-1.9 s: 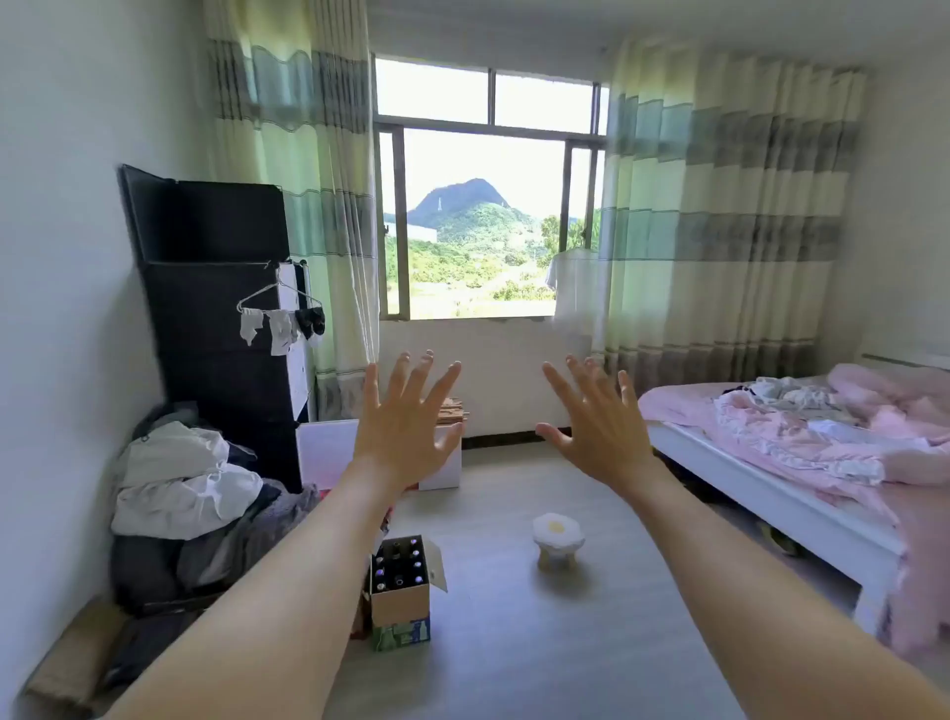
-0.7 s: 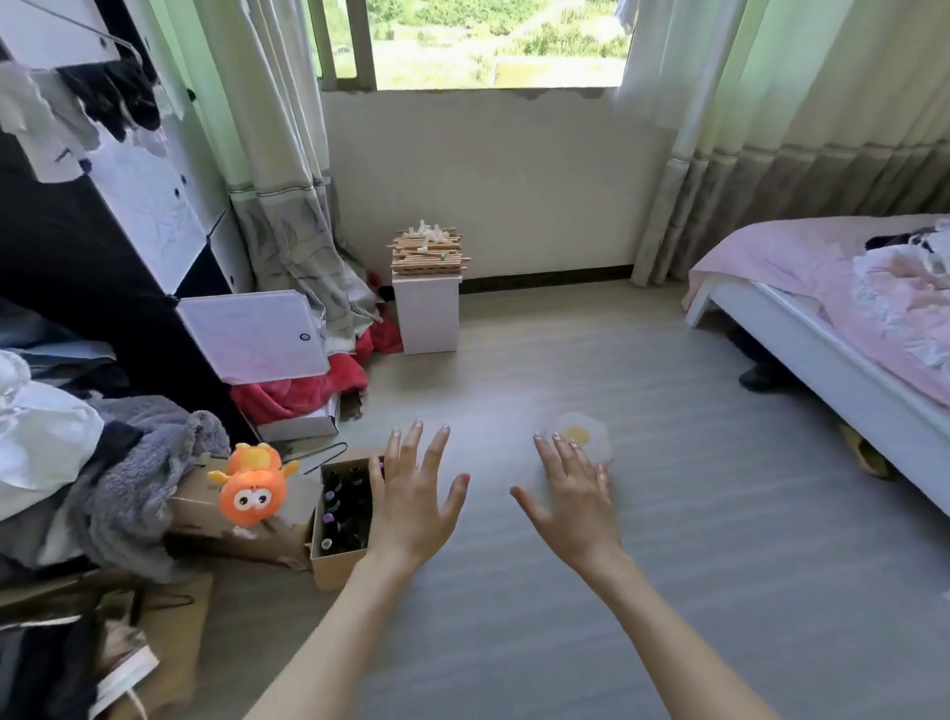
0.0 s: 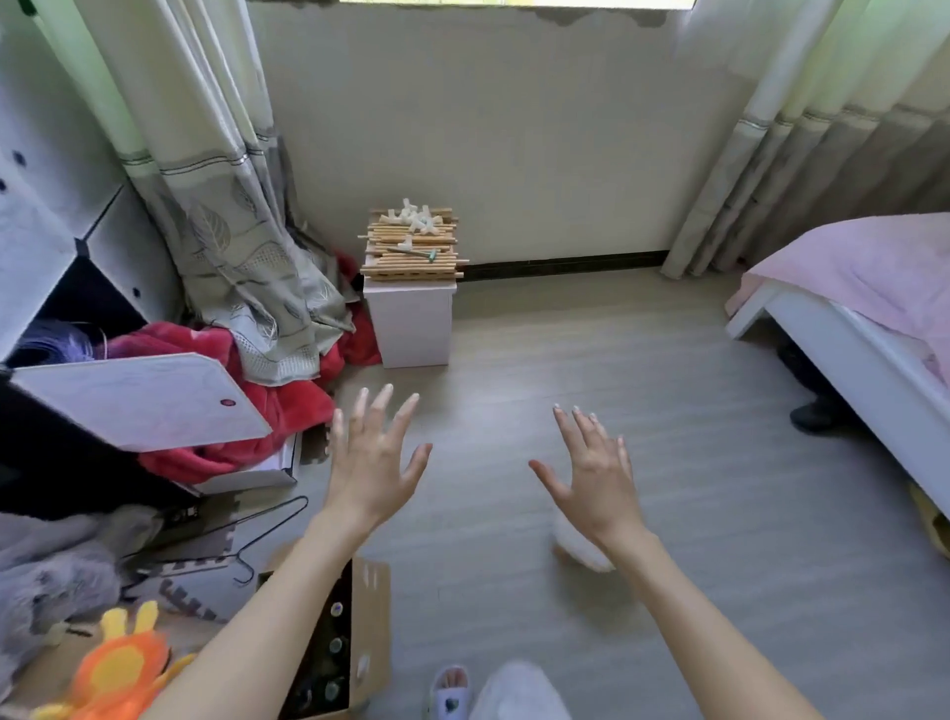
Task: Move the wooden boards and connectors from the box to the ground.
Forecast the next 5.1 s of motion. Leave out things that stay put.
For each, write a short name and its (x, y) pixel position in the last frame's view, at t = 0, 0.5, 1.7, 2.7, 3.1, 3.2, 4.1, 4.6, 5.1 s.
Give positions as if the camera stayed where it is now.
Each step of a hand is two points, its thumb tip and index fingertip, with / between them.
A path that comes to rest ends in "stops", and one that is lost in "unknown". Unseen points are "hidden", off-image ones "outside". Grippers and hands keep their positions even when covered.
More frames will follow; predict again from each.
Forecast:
slatted wooden frames: (413, 260) (413, 260) (413, 260) (418, 252) (420, 253) (421, 252) (446, 235) (493, 241) (553, 286)
bundle of wooden rods: (411, 249) (411, 249) (411, 249) (412, 247) (413, 248) (414, 248) (435, 230) (477, 234) (540, 279)
small teal hammer: (414, 252) (414, 252) (414, 252) (416, 249) (417, 250) (417, 248) (429, 227) (468, 227) (532, 273)
pair of white plastic connectors: hidden hidden (423, 154) (425, 232) (429, 235) (430, 235) (457, 223) (507, 236) (568, 287)
pair of white plastic connectors: hidden hidden (424, 141) (405, 206) (411, 209) (413, 208) (452, 192) (519, 203) (587, 258)
pair of white plastic connectors: hidden hidden hidden (396, 230) (401, 231) (403, 231) (438, 209) (501, 214) (567, 262)
pair of white plastic connectors: hidden hidden hidden (421, 217) (427, 219) (429, 219) (464, 203) (525, 216) (589, 270)
white three-way connector: hidden hidden hidden (436, 226) (442, 230) (444, 230) (477, 219) (532, 236) (593, 290)
white three-way connector: hidden (407, 243) (407, 243) (408, 251) (409, 251) (409, 250) (425, 228) (469, 226) (533, 271)
white three-way connector: hidden hidden hidden (389, 229) (395, 229) (397, 228) (435, 207) (505, 210) (572, 258)
left hand: (426, 441)/(411, 397) (481, 252)/(470, 221) (425, 182)/(410, 191) (388, 271)/(385, 283) (388, 269)/(384, 278) (388, 267)/(383, 277) (402, 240)/(390, 242) (441, 229)/(433, 229) (507, 268)/(497, 268)
right hand: (533, 455)/(560, 401) (533, 256)/(546, 224) (455, 156)/(447, 141) (406, 206)/(410, 219) (413, 209)/(416, 222) (418, 209)/(418, 219) (462, 197)/(456, 204) (531, 211)/(524, 216) (597, 266)/(590, 268)

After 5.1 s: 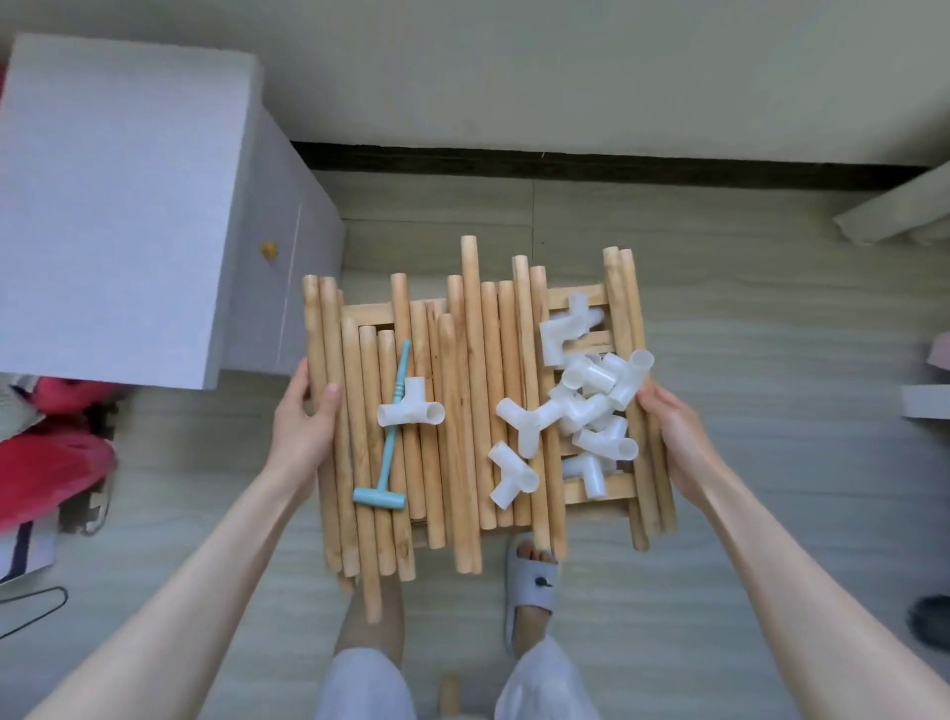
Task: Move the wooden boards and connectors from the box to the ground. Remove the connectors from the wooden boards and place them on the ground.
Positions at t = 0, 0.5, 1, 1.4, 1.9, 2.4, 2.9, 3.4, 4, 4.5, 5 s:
slatted wooden frames: (487, 413) (514, 467) (499, 443) (497, 442) (493, 453) stops
bundle of wooden rods: (436, 420) (483, 469) (476, 448) stops
small teal hammer: (389, 444) (449, 479) (448, 453) stops
pair of white plastic connectors: (520, 447) (526, 487) (512, 456) (510, 452) (505, 457) (506, 455) (506, 455) (506, 455) (510, 457) (496, 467) (593, 453)
pair of white plastic connectors: (609, 374) (584, 451) (558, 429) (555, 426) (552, 436) (548, 441) (548, 441) (548, 441) (547, 439) (576, 460) (651, 481)
pair of white plastic connectors: (555, 338) (554, 420) (535, 403) (532, 401) (530, 410) (529, 418) stops
pair of white plastic connectors: (597, 429) (575, 481) (551, 453) (548, 451) (544, 460) stops
white three-way connector: (589, 471) (568, 508) (546, 473) (544, 471) (539, 479) stops
white three-way connector: (411, 407) (466, 457) (463, 435) (460, 434) (457, 442) stops
white three-way connector: (580, 313) (571, 409) (547, 397) (544, 395) (542, 407) stops
left hand: (333, 378)/(319, 350) (422, 433)/(415, 414) (424, 416)/(415, 405) (421, 415)/(413, 403) (418, 430)/(412, 415) (431, 463)/(421, 438) (454, 495)/(456, 472) (519, 486)/(515, 441) (514, 468)/(518, 443) (511, 476)/(511, 454) (616, 461)/(605, 443)
right hand: (635, 389)/(618, 372) (602, 459)/(592, 453) (570, 437)/(561, 438) (568, 437)/(559, 436) (561, 458)/(555, 449) (569, 464)/(580, 450) (541, 484)/(545, 466) (542, 453)/(550, 428) (542, 444)/(546, 434) (578, 455)/(575, 458) (658, 478)/(653, 488)

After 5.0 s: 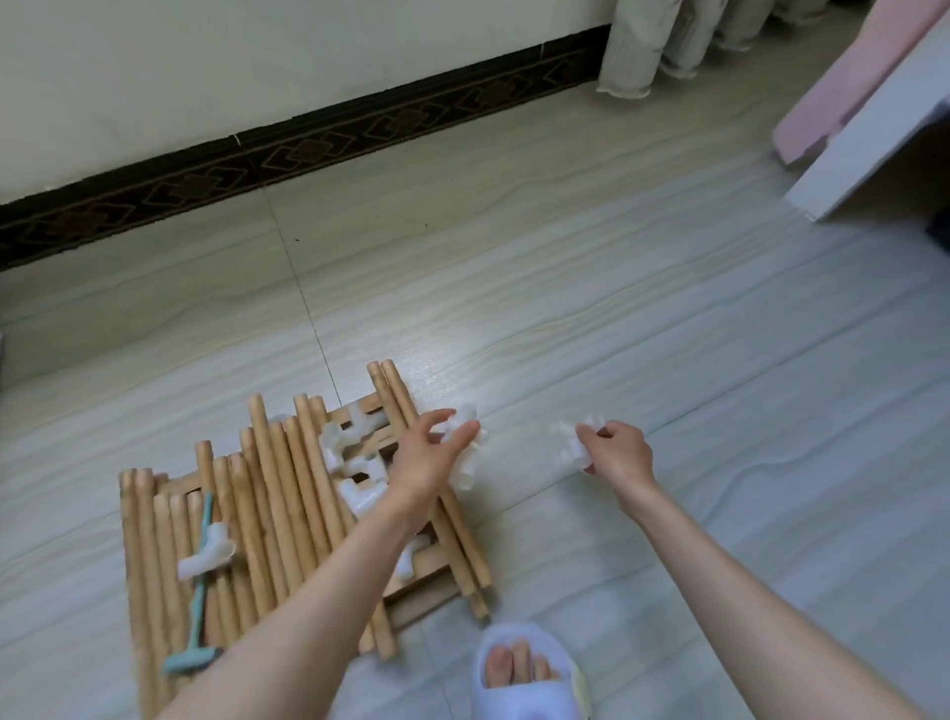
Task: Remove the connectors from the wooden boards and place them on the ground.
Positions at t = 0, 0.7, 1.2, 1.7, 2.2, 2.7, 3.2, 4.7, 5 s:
pair of white plastic connectors: (462, 444) (570, 415) (545, 401) stops
pair of white plastic connectors: (579, 442) (593, 387) (601, 378) stops
pair of white plastic connectors: (335, 444) (335, 444) (335, 444) (335, 444) (357, 461) (365, 473) (342, 483) (512, 416) (512, 416)
pair of white plastic connectors: (365, 497) (365, 497) (365, 497) (365, 497) (395, 494) (396, 501) (397, 504) (525, 411) (525, 411)
left hand: (480, 421)/(461, 412) (557, 396)/(546, 386) (390, 486)/(412, 470) (376, 512)/(367, 463) (371, 491)/(351, 433) (369, 491)/(377, 443) (347, 503)/(343, 461) (368, 483)/(361, 444) (394, 491)/(389, 442)
right hand: (581, 427)/(584, 448) (605, 388)/(593, 383) (491, 448)/(497, 423) (386, 531)/(386, 476) (401, 486)/(400, 452) (392, 503)/(390, 463) (402, 501)/(396, 487) (453, 478)/(453, 457) (384, 565)/(399, 534)

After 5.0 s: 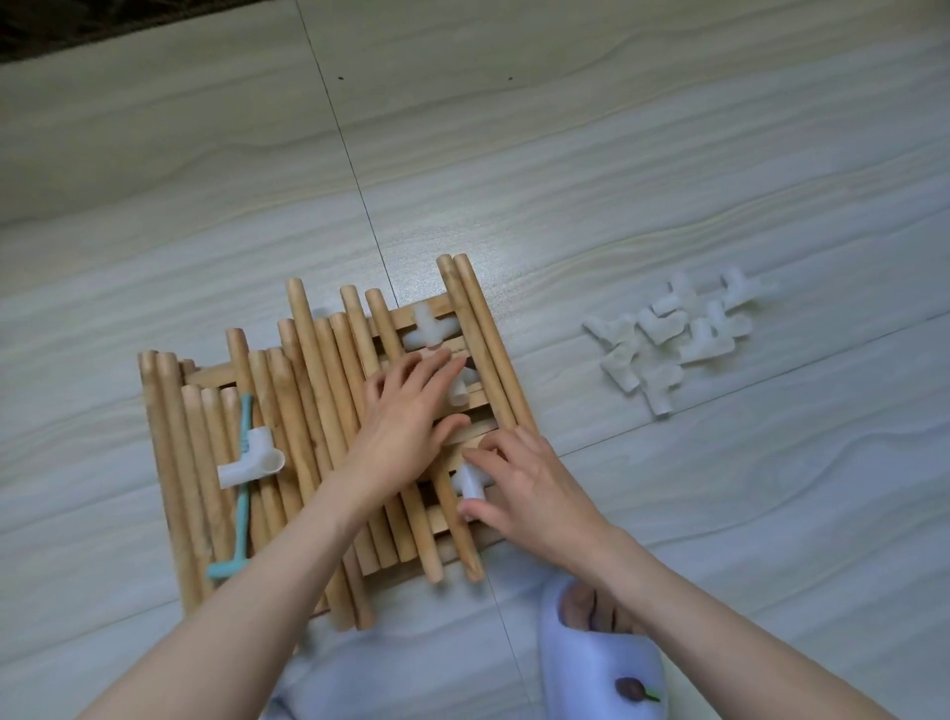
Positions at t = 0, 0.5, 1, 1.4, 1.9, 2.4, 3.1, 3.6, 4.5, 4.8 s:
white three-way connector: (460, 383) (424, 376) (573, 388) (594, 357) (594, 357) (594, 357) (594, 357) hidden hidden hidden
white three-way connector: (469, 482) (472, 471) (644, 376) (680, 403) stops
white three-way connector: (254, 460) (254, 460) (254, 460) (254, 460) (254, 454) (257, 448) (374, 426) (554, 356) (618, 365) (618, 365)
white three-way connector: (429, 328) (429, 328) (429, 328) (429, 328) (429, 328) (414, 335) (447, 313) (590, 374) (654, 375) (654, 375)
left hand: (462, 415)/(459, 357) (436, 388)/(431, 359) (585, 391)/(579, 365) (564, 399)/(570, 360) (280, 450)/(233, 417) (271, 460)/(256, 430) (397, 424)/(384, 402) (571, 346)/(546, 324) (365, 377)/(374, 354) (182, 511)/(195, 475)
right hand: (457, 501)/(467, 464) (453, 491)/(463, 444) (638, 395)/(661, 358) (644, 361)/(658, 331) (423, 356)/(427, 318) (414, 321)/(416, 303) (459, 275)/(457, 269) (593, 375)/(598, 372) (467, 393)/(472, 341) (347, 462)/(345, 399)

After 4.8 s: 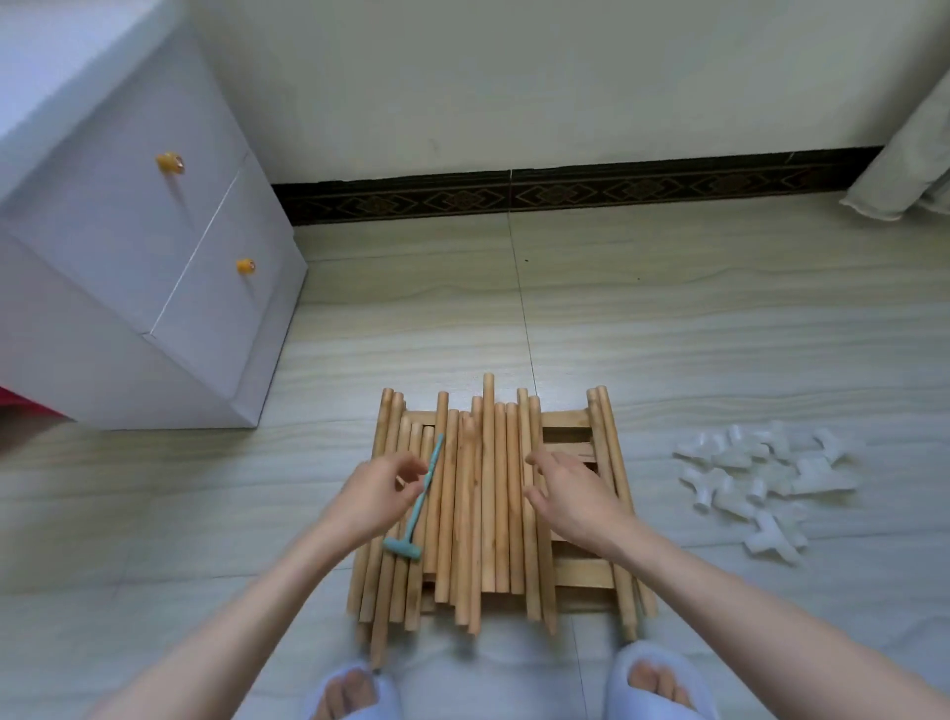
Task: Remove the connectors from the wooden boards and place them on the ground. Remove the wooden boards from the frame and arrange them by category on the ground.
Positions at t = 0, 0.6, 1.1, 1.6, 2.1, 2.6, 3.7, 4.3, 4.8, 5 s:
bundle of wooden rods: (465, 512) (465, 512) (465, 512) (465, 512) (465, 512) (465, 512) (473, 505) (461, 514) (333, 422) (207, 411)
small teal hammer: (417, 508) (462, 478) (682, 461) (689, 479) (649, 479) stops
left hand: (424, 477)/(429, 460) (447, 512)/(453, 504) (499, 553)/(485, 493) (481, 563)/(478, 503) (438, 537)/(432, 488) (426, 538)/(400, 500) (461, 481)/(451, 479) (453, 500)/(454, 491) (334, 455)/(322, 414) (207, 464)/(212, 447)
right hand: (524, 476)/(524, 441) (498, 495)/(490, 497) (681, 469)/(672, 487) (707, 505)/(707, 499) (610, 506)/(612, 488) (511, 505)/(532, 474) (478, 496)/(479, 481) (461, 512)/(457, 490) (337, 475)/(325, 439) (221, 479)/(219, 464)

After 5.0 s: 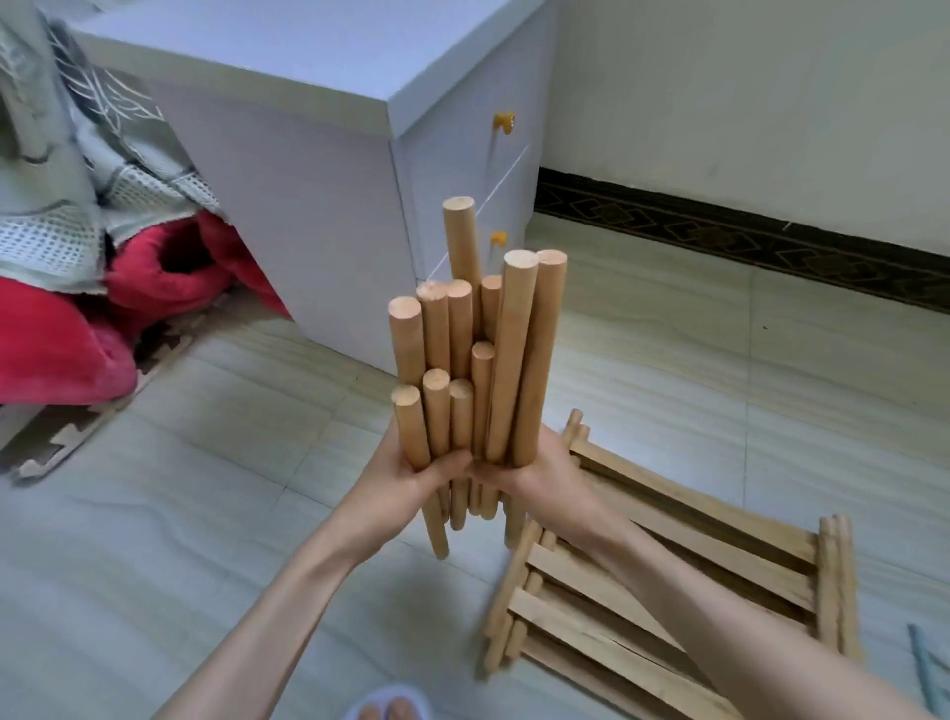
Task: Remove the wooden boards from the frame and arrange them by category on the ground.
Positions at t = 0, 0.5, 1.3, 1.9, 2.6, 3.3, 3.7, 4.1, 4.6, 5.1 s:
bundle of wooden rods: (475, 389) (409, 442) (374, 454) (368, 467) (376, 513) (386, 515) (384, 517) (366, 505) (335, 475) (293, 503)
left hand: (472, 451)/(466, 428) (409, 478)/(397, 429) (384, 431)/(368, 396) (371, 388)/(378, 374) (409, 419)/(408, 416) (428, 418)/(429, 421) (413, 410)/(410, 414) (366, 379)/(370, 383) (297, 318)/(303, 312) (201, 367)/(210, 359)
right hand: (468, 467)/(468, 449) (391, 495)/(396, 464) (366, 481)/(370, 425) (357, 451)/(366, 417) (395, 445)/(390, 437) (412, 445)/(411, 442) (432, 447)/(430, 435) (429, 414)/(427, 424) (418, 352)/(414, 367) (455, 347)/(451, 342)

